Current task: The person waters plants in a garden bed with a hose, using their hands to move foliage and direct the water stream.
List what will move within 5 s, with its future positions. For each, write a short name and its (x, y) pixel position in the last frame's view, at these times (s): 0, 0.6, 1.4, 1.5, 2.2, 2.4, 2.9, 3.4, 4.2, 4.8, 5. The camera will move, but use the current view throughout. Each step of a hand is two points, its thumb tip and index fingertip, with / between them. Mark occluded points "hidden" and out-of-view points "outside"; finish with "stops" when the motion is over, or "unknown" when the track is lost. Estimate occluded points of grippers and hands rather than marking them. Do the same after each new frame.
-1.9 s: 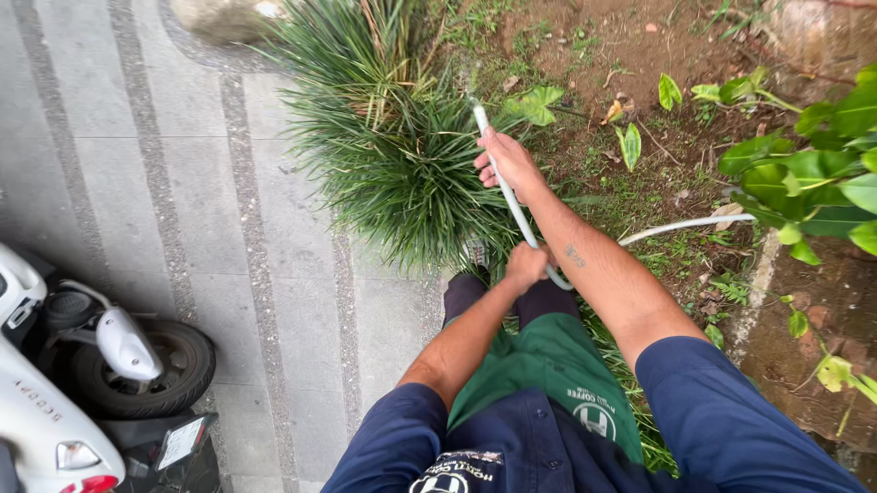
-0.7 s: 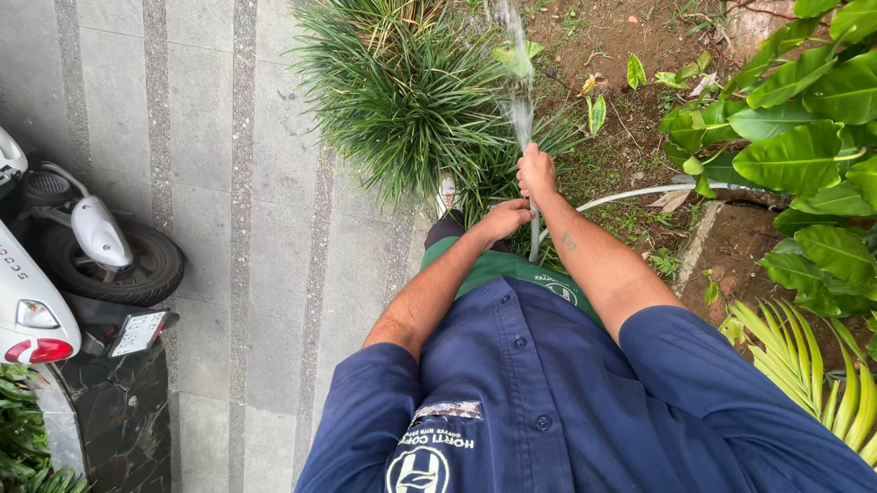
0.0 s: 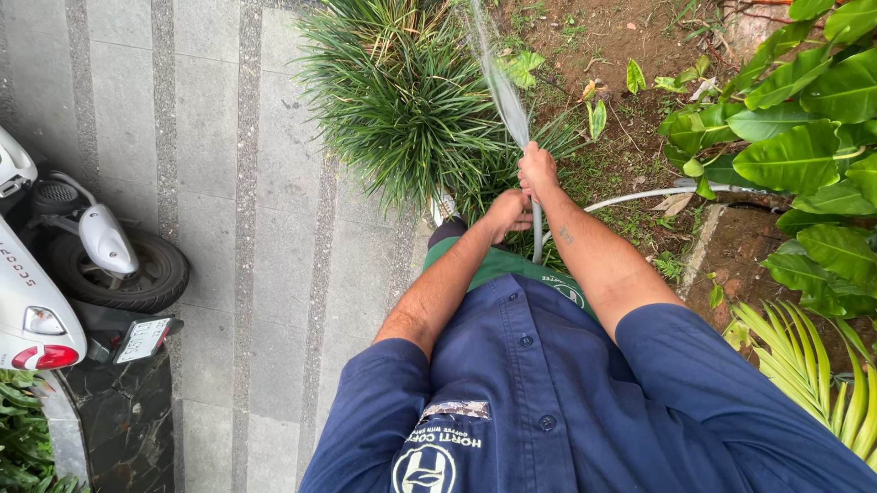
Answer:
white garden hose: (537, 226) (530, 225) (525, 226) (523, 225) (525, 221) stops
left hand: (532, 199)/(538, 202) (517, 156)/(532, 175) (521, 162)/(538, 186) (522, 160)/(539, 188) (526, 157)/(541, 179) (527, 157)/(539, 173) (533, 150)/(548, 167) (536, 157)/(547, 170) (536, 154)/(549, 162) (542, 156)/(556, 163) (542, 157)/(557, 167)
right hand: (529, 145)/(523, 166) (530, 139)/(521, 160) (541, 143)/(527, 162) (542, 143)/(528, 162) (548, 138)/(535, 158) (548, 137)/(534, 157) (559, 131)/(539, 151) (562, 137)/(543, 156) stops

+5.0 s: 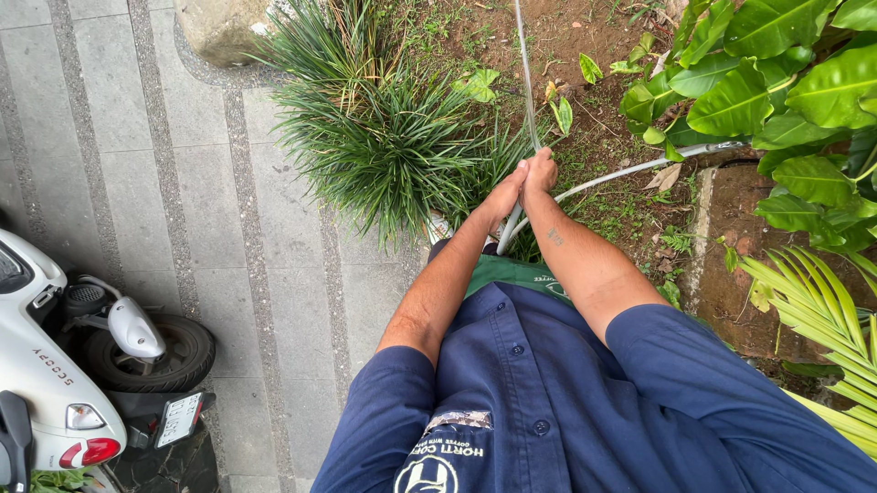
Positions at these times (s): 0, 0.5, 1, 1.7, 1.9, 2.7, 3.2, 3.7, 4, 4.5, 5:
white garden hose: (511, 223) (506, 223) (505, 226) (493, 227) (495, 229) (480, 208) (490, 208) (497, 216) (499, 236) (498, 238) (501, 244)
left hand: (524, 164)/(539, 173) (523, 165)/(535, 169) (524, 168)/(536, 175) (510, 172)/(526, 177) (513, 170)/(520, 186) (521, 435)/(578, 414) (502, 447)/(568, 415) (499, 126)/(492, 121) (515, 232)/(520, 222) (514, 221)/(520, 222) (514, 222)/(520, 228)
right hand: (547, 148)/(527, 165) (548, 151)/(526, 165) (549, 154)/(525, 168) (535, 156)/(512, 170) (538, 157)/(516, 171) (528, 143)/(507, 155) (539, 142)/(520, 158) (537, 148)/(522, 167) (525, 159)/(514, 177) (537, 163)/(522, 177) (526, 162)/(514, 181)

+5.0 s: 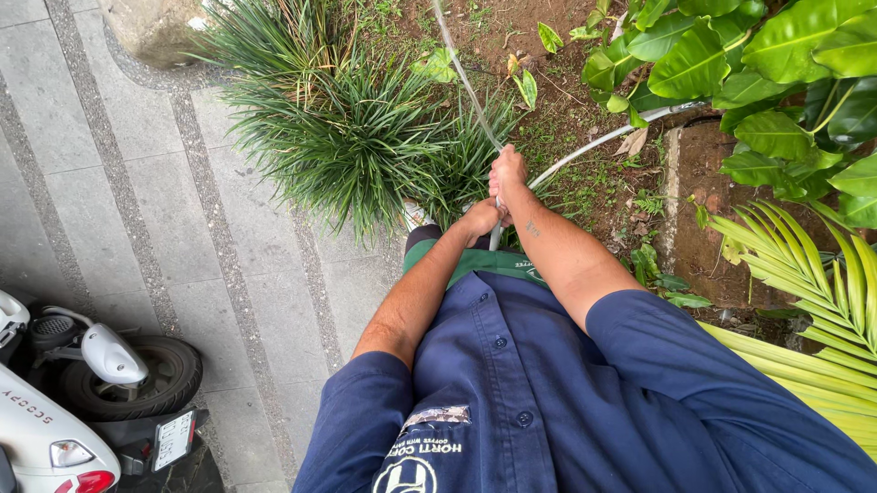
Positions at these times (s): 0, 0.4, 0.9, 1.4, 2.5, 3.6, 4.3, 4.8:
white garden hose: (496, 231) (489, 232) (492, 226) (495, 225) (495, 225) (498, 208) (494, 249) (491, 246)
left hand: (505, 208)/(512, 213) (497, 211)/(506, 212) (495, 207)/(502, 210) (499, 205)/(506, 210) (498, 212)/(506, 218) (501, 213)/(506, 211) (500, 234)/(507, 234) (491, 247)/(497, 246)
right hand: (506, 147)/(498, 167) (500, 150)/(492, 169) (483, 151)/(480, 170) (478, 158)/(478, 173) (479, 165)/(478, 180) (525, 156)/(509, 174) (514, 175)/(502, 195) (523, 193)/(506, 207)

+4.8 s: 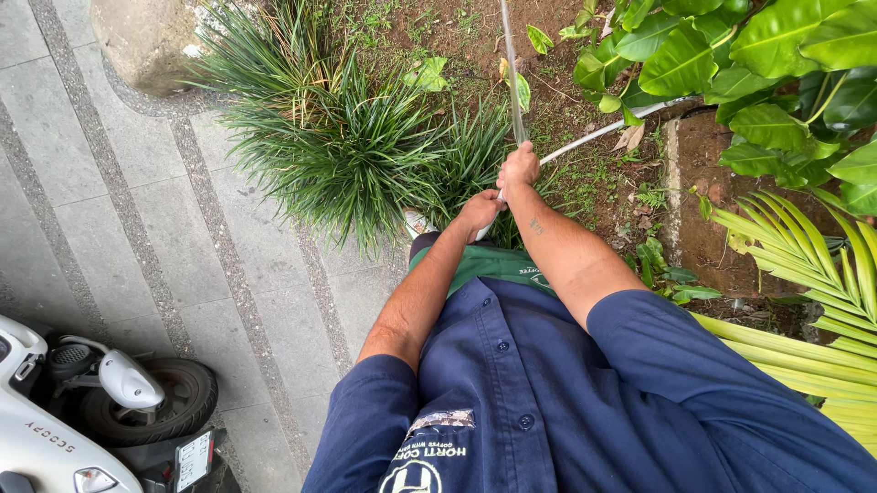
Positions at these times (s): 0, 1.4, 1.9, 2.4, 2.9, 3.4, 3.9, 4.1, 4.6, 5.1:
white garden hose: (500, 200) (491, 239) (501, 231) (498, 237) (497, 237) (493, 238) (491, 240) (490, 241) (488, 242) (501, 211)
left hand: (501, 202)/(506, 202) (502, 219)/(507, 219) (509, 209)/(515, 213) (509, 207)/(516, 213) (506, 214)/(513, 216) (505, 215)/(511, 219) (508, 215)/(513, 221) (509, 214)/(513, 222) (507, 220)/(512, 225) (506, 226)/(511, 230)
right hand: (529, 143)/(512, 159) (514, 156)/(501, 176) (538, 158)/(521, 174) (535, 159)/(521, 173) (530, 162)/(517, 176) (530, 161)/(517, 179) (541, 167)/(523, 184) (541, 169)/(523, 187) (541, 174)/(522, 188) (545, 181)/(524, 194)

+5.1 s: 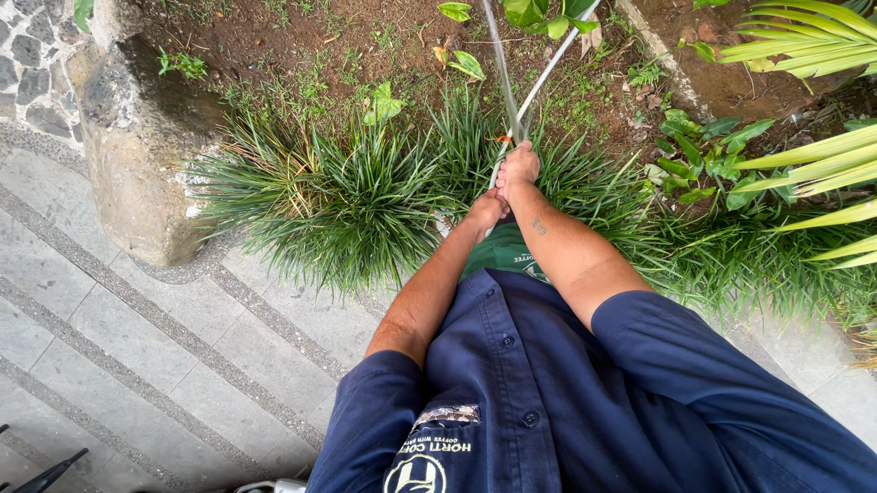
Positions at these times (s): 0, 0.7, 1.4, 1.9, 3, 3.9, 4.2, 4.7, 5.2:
white garden hose: (495, 185) (495, 228) (497, 219) (510, 216) (497, 220) (441, 170) (428, 167) stops
left hand: (505, 197)/(512, 200) (505, 202)/(513, 204) (507, 191)/(518, 192) (507, 197)/(517, 198) (496, 198)/(506, 197) (432, 156)/(441, 155) (418, 153)/(425, 153) stops
right hand: (527, 139)/(511, 160) (524, 142)/(508, 165) (522, 134)/(509, 158) (498, 136)/(496, 162) (488, 139)/(483, 164) (403, 117)/(408, 134) (389, 116)/(394, 134) (387, 117)/(393, 136) (384, 122)/(393, 141)

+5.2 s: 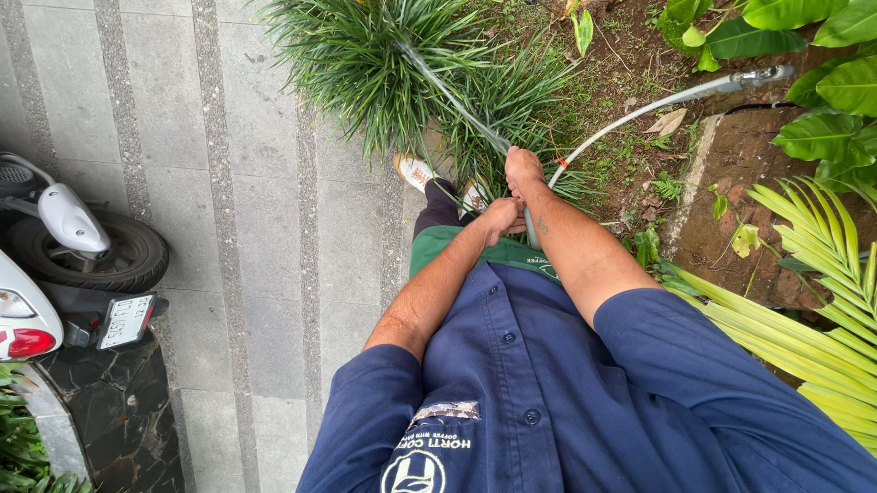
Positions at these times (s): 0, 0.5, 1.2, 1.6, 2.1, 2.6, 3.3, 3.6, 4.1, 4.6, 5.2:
white garden hose: (530, 226) (529, 228) (555, 243) (579, 236) (607, 216) (606, 202) (662, 237) (680, 281) (626, 228) (633, 255) (654, 252)
left hand: (524, 205)/(532, 205) (525, 206)/(533, 207) (554, 220)/(563, 224) (567, 211)/(575, 215) (520, 162)/(519, 161) (512, 55)/(514, 52) outside (454, 58)/(433, 51) (483, 13)/outside unknown
right hand: (515, 146)/(510, 174) (522, 144)/(514, 172) (558, 162)/(546, 187) (575, 153)/(564, 181) (579, 128)/(577, 155) (591, 94)/(592, 115) (571, 111)/(575, 133) (575, 132)/(578, 139) (609, 126)/(609, 141) (623, 157)/(628, 179) (652, 156)/(650, 187)

